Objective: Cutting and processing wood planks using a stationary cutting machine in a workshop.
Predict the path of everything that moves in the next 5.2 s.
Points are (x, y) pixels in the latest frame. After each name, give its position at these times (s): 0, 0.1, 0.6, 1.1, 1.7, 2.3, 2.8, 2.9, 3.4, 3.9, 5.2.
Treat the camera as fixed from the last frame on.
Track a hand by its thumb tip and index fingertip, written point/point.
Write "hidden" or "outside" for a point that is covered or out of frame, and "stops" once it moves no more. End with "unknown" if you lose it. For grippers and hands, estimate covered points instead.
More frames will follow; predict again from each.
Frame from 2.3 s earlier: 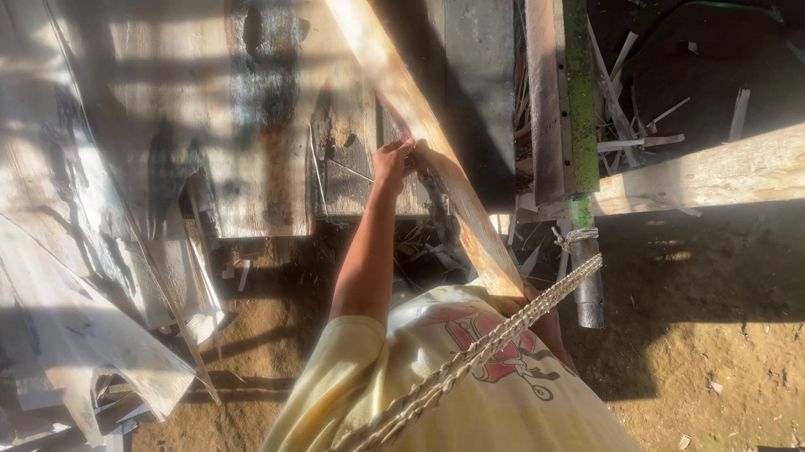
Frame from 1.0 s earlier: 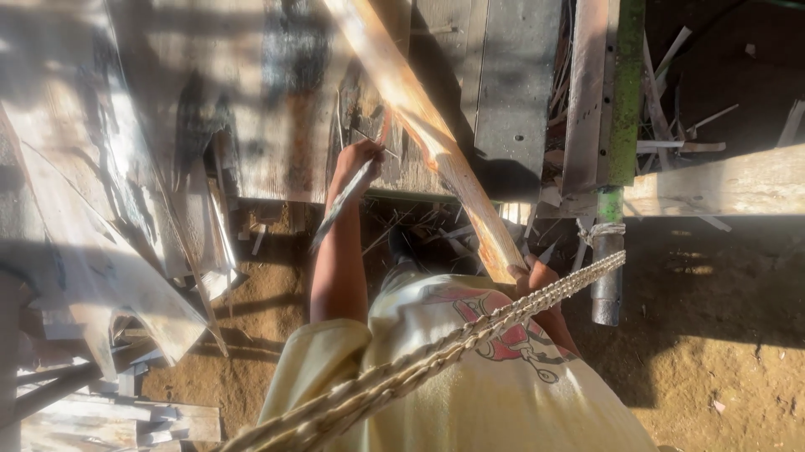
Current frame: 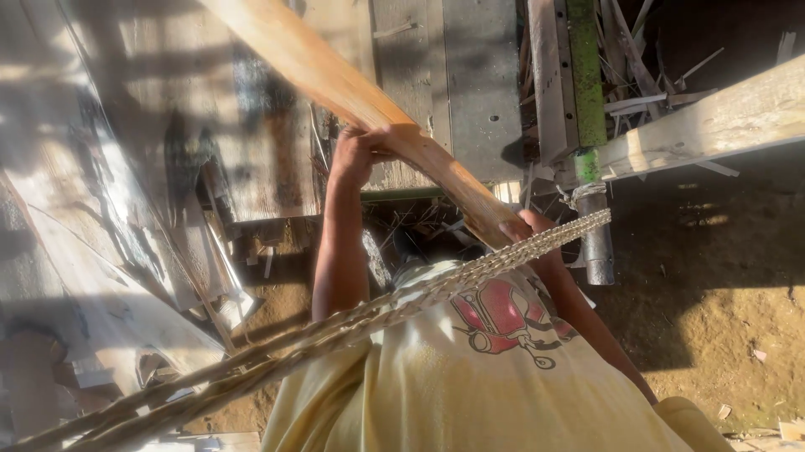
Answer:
long narrow wood strip: (358, 100) (327, 96) (291, 168) (280, 133) (309, 100) (274, 109) (375, 26) (398, 27) (391, 10) (413, 9) (435, 15)
green cutter blade lever with metal handle: (587, 82) (587, 82) (587, 82) (574, 66) (606, 25) (558, 45) (586, 7) stops
left hand: (380, 126)/(384, 121) (367, 125)/(366, 117) (309, 157)/(310, 158) (309, 122)/(310, 124) (343, 91)/(344, 99) (332, 95)/(333, 98) (406, 103)/(384, 93) (423, 133)/(391, 113) (442, 193)/(420, 164) (456, 179)/(458, 167) (441, 169)/(446, 173)
right hand: (506, 222)/(520, 218) (512, 215)/(527, 200) (488, 242)/(477, 244) (572, 234)/(574, 193) (598, 219)/(609, 182) (551, 229)/(562, 210) (515, 240)/(519, 220) (498, 245)/(501, 221) (479, 239)/(472, 214) (462, 249)/(462, 223) (475, 244)/(478, 234)

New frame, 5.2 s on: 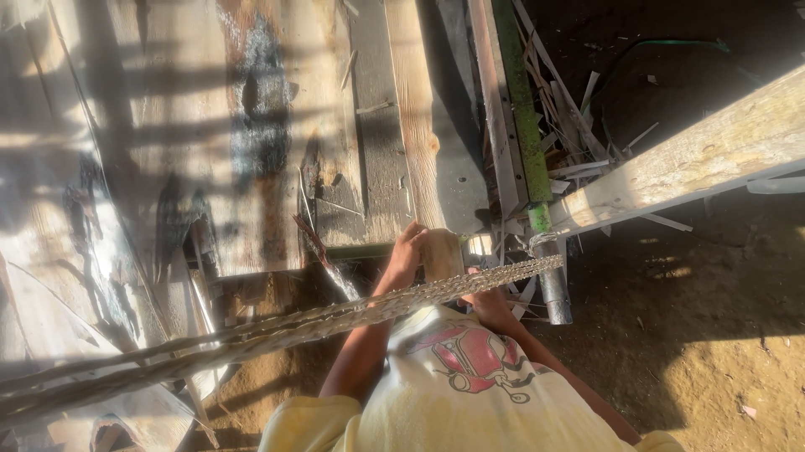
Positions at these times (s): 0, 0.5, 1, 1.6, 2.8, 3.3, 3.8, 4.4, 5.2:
long narrow wood strip: (415, 107) (420, 108) (408, 115) (322, 176) (405, 98) (445, 109) (455, 118) (455, 115) (459, 111)
green cutter blade lever with metal handle: (523, 107) (523, 107) (523, 107) (523, 107) (523, 107) (523, 107) (523, 107) (553, 123) (524, 120)
left hand: (424, 231)/(429, 234) (430, 227)/(432, 223) (401, 215)/(395, 191) (267, 365)/(272, 297) (418, 251)/(427, 251) (419, 298)/(445, 282) (465, 242)/(462, 228) (463, 232)/(447, 202) (468, 210)/(453, 179)
right hand: (461, 301)/(463, 292) (468, 296)/(468, 290) (457, 278)/(450, 255) (378, 158)/(400, 111) (427, 176)/(444, 153) (535, 267)/(532, 259) (528, 276)/(515, 269) (573, 278)/(559, 254) (549, 285)/(552, 254)

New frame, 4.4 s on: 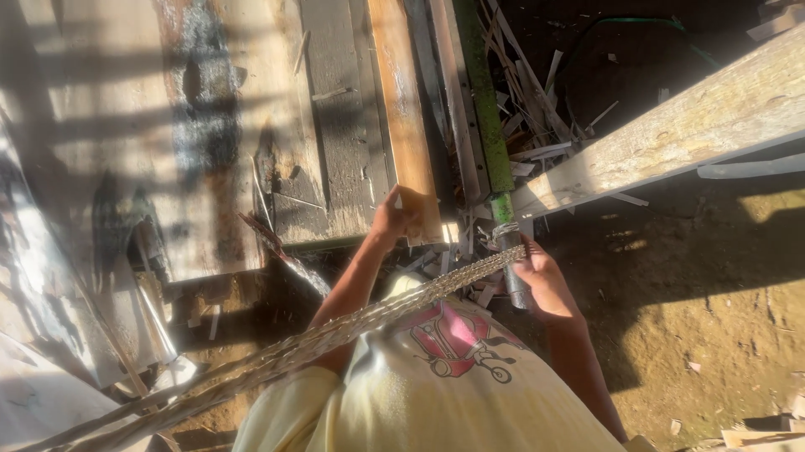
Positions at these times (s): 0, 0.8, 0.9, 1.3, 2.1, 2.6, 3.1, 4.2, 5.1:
long narrow wood strip: (400, 94) (405, 90) (404, 89) (409, 95) (358, 110) (123, 258) (49, 392) outside hidden
green cutter blade lever with metal handle: (484, 100) (437, 104) (438, 102) (450, 120) (426, 130) (382, 228) stops
left hand: (415, 215)/(398, 185) (420, 193)/(404, 161) (421, 192)/(404, 161) (421, 186)/(404, 156) (366, 200)/(370, 193) (255, 322)/(247, 310) (176, 388)/(180, 380) outside (224, 351)/(217, 340)
right hand: (515, 259)/(503, 235) (491, 267)/(495, 235) (489, 267)/(495, 237) (481, 265)/(489, 236) (504, 264)/(488, 252) (350, 289)/(349, 276) (208, 386)/(210, 377) outside (289, 368)/(293, 360)

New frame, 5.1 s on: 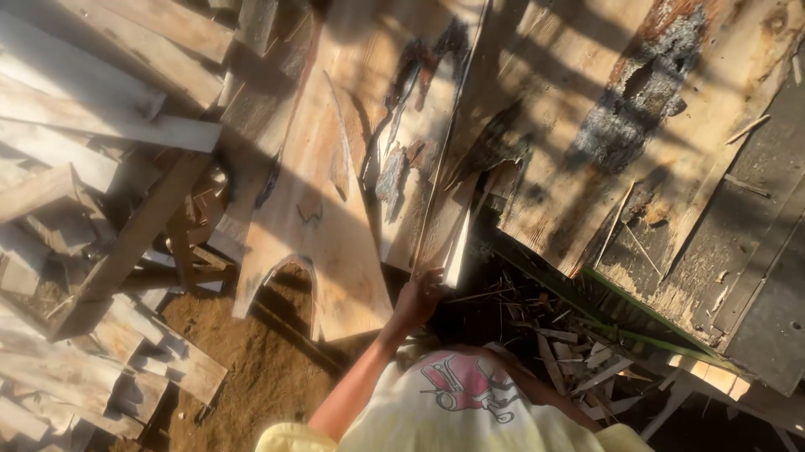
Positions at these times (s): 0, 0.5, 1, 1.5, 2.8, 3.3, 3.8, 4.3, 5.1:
wide jagged wood veneer sheet: (346, 264) (346, 264) (346, 264) (348, 252) (328, 237) (429, 262) (596, 355) outside outside
left hand: (447, 290)/(442, 273) (444, 301)/(445, 286) (429, 317)/(432, 300) (387, 256)/(370, 239) (309, 268)/(334, 265) (383, 265)/(356, 246) (447, 288)/(440, 267) (630, 384)/(627, 376) (700, 311)/(691, 306)
right hand: (465, 349)/(458, 339) (458, 343)/(446, 337) (457, 349)/(447, 346) (440, 329)/(436, 320) (416, 272)/(422, 274) (476, 307)/(478, 309) (566, 373)/(566, 374) (674, 441)/(663, 423) outside

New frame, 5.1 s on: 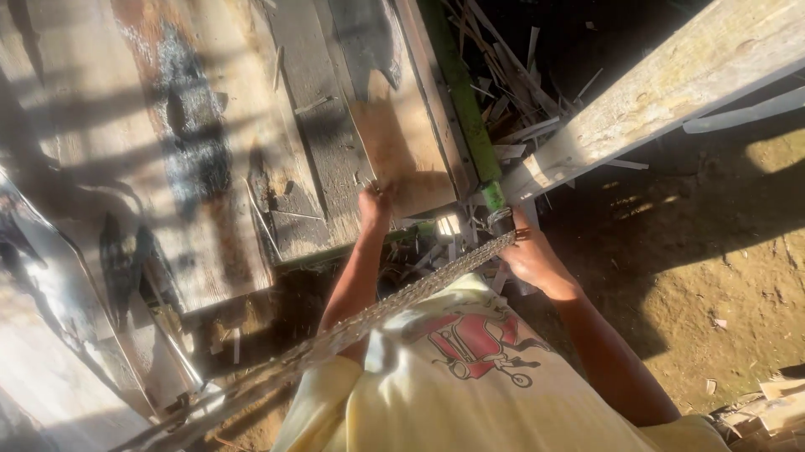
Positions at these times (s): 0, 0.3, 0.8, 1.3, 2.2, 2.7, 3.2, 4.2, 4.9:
wide jagged wood veneer sheet: (400, 138) (400, 123) (403, 125) (375, 155) (362, 122) (365, 119) (347, 115) (404, 112) (408, 115)
green cutter blade lever with metal handle: (463, 94) (466, 97) (457, 116) (462, 98) (463, 87) (449, 101) (462, 84) (465, 89) (454, 116)
left hand: (393, 185)/(391, 185) (393, 162)/(388, 161) (393, 154)/(387, 153) (344, 181)/(337, 164) (316, 158)/(314, 152) (314, 136)/(316, 135) (355, 165)/(336, 132) (390, 142)/(384, 129) (404, 142)/(393, 123)
right hand: (494, 245)/(498, 210) (500, 235)/(502, 201) (496, 227)/(491, 224) (493, 240)/(498, 217) (502, 235)/(504, 206) (479, 230)/(489, 202) (484, 223)/(491, 206) (496, 239)/(505, 198) (480, 253)/(491, 213)

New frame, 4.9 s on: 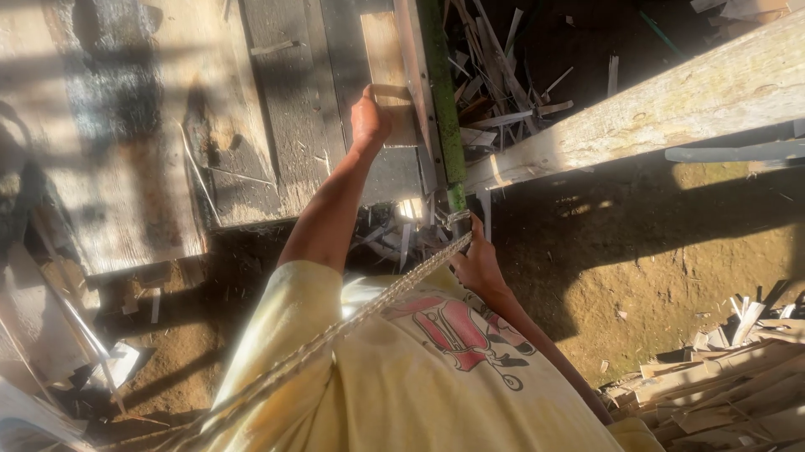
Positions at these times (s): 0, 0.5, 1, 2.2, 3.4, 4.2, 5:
wide jagged wood veneer sheet: (390, 78) (393, 87) (357, 109) (337, 111) outside hidden hidden
green cutter blade lever with metal handle: (444, 94) (456, 106) (425, 95) (420, 103) (429, 126) (391, 35) (387, 20)
left hand: (382, 110)/(371, 84) (382, 108)/(376, 89) (339, 136)/(338, 113) (297, 103)/(318, 99) (116, 300)/(76, 281) (320, 243)/(316, 232) (312, 289)/(314, 293)
right hand: (452, 251)/(469, 209) (465, 256)/(480, 209) (446, 262)/(461, 222) (437, 249)/(454, 222) (442, 278)/(458, 247) (416, 200)/(416, 181) (436, 77)/(435, 66)

